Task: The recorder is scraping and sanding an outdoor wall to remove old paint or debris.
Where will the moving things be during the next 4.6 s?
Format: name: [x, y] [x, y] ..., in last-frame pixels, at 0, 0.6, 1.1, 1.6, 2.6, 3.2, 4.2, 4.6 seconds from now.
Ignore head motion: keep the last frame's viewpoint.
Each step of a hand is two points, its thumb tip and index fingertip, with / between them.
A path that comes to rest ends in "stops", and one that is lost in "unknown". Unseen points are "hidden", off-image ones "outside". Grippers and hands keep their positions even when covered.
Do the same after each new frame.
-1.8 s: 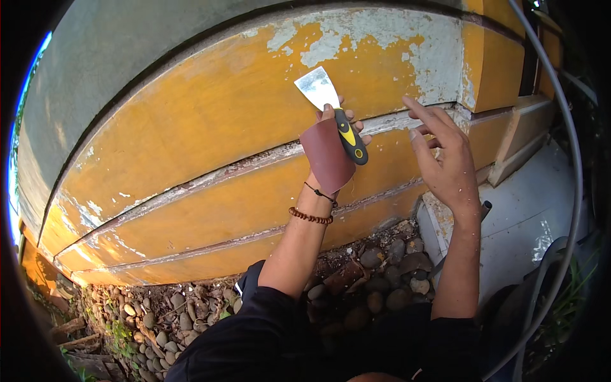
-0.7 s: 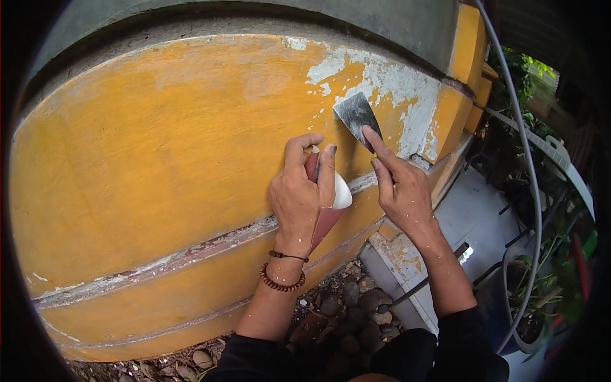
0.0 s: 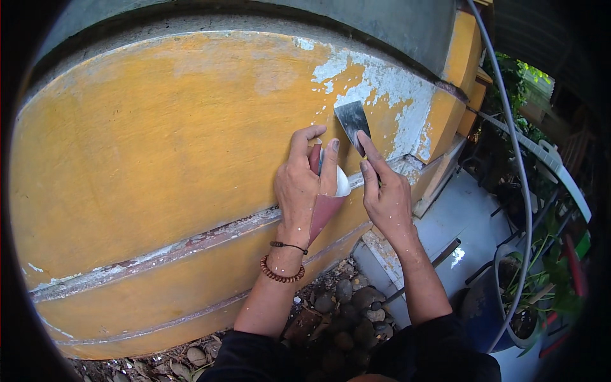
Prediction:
metal scraper with black and yellow handle: [360, 137] [362, 111] [353, 137] [355, 129] [369, 107] [362, 108] [355, 146] [359, 104]
curled reddish-brown sandpaper: [327, 202] [326, 203] [306, 205] [306, 203] [309, 201] [296, 201] [300, 206] [307, 204]
left hand: [334, 144]/[320, 133] [333, 144]/[321, 130] [327, 145]/[319, 133] [328, 140]/[320, 128] [331, 141]/[323, 130] [326, 138]/[320, 123] stops
right hand: [365, 161]/[362, 127] [366, 139]/[365, 106] [362, 150]/[362, 120] [360, 156]/[361, 127] [374, 134]/[375, 105] [372, 127]/[375, 102] [359, 172]/[361, 141] [358, 140]/[363, 108]

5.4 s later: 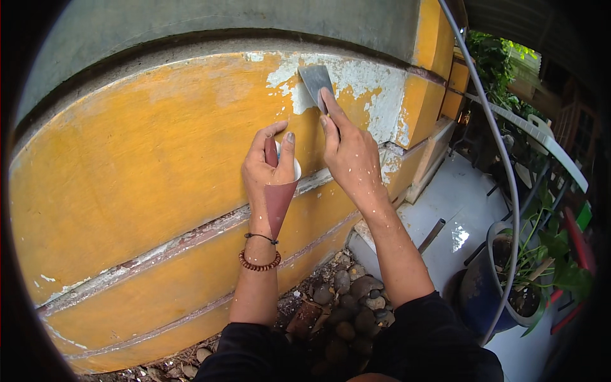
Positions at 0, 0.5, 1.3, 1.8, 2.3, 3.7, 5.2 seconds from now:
metal scraper with black and yellow handle: [322, 97] [322, 111] [327, 106] [322, 114] [313, 112] [315, 144] [275, 123]
curled reddish-brown sandpaper: [279, 197] [273, 198] [295, 198] [292, 198] [282, 203] [268, 206] [226, 153]
left hand: [290, 136]/[284, 128] [290, 137]/[287, 129] [320, 144]/[295, 117] [316, 143]/[293, 115] [298, 135]/[279, 117] [286, 136]/[279, 135] [258, 122]/[252, 122]
right hand: [326, 128]/[328, 100] [328, 138]/[330, 111] [333, 129]/[336, 102] [327, 137]/[330, 110] [318, 136]/[322, 105] [316, 166]/[319, 136] [354, 200]/[348, 170]

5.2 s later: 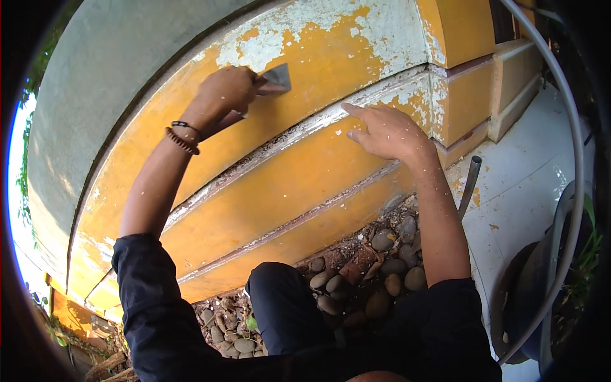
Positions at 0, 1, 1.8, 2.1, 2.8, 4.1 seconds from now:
metal scraper with black and yellow handle: [264, 82] [284, 40] [317, 111] [251, 158] [209, 205] [193, 204]
curled reddish-brown sandpaper: [229, 118] [254, 74] [301, 151] [249, 206] [211, 247] [186, 246]
left hand: [245, 89]/[246, 89] [281, 39]/[264, 49] [319, 112]/[312, 122] [251, 162]/[245, 164] [209, 206]/[214, 217] [191, 207]/[185, 207]
right hand: [353, 134]/[348, 103] [372, 125]/[368, 97] [378, 120]/[373, 92] [381, 123]/[375, 97] [367, 119]/[359, 97] [405, 115]/[396, 97]

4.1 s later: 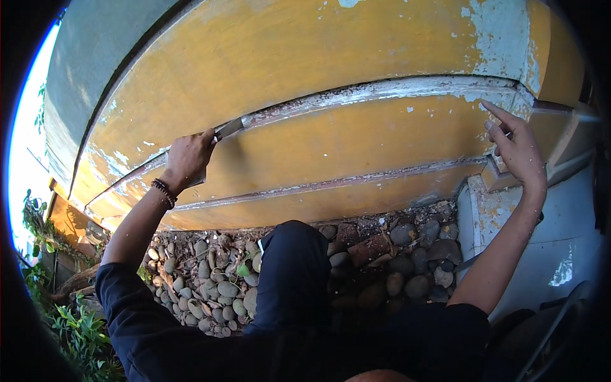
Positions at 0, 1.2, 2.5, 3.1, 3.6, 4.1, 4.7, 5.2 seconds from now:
metal scraper with black and yellow handle: [219, 135] [388, 113] [406, 102] [409, 101] [420, 101] [434, 91] [427, 102] [431, 105]
curled reddish-brown sandpaper: [198, 180] [358, 167] [340, 169] [347, 168] [337, 167] [347, 166] stops
left hand: [216, 137]/[209, 136] [374, 103]/[388, 119] [373, 115]/[385, 125] [361, 110]/[377, 127] [357, 109]/[367, 124] [366, 128]/[355, 93] stops
right hand: [489, 125]/[485, 101] [389, 125]/[395, 98] [404, 118]/[407, 96] [407, 118]/[412, 95] [427, 116]/[426, 94] [436, 110]/[436, 89] [429, 119]/[426, 94] [440, 129]/[430, 96]

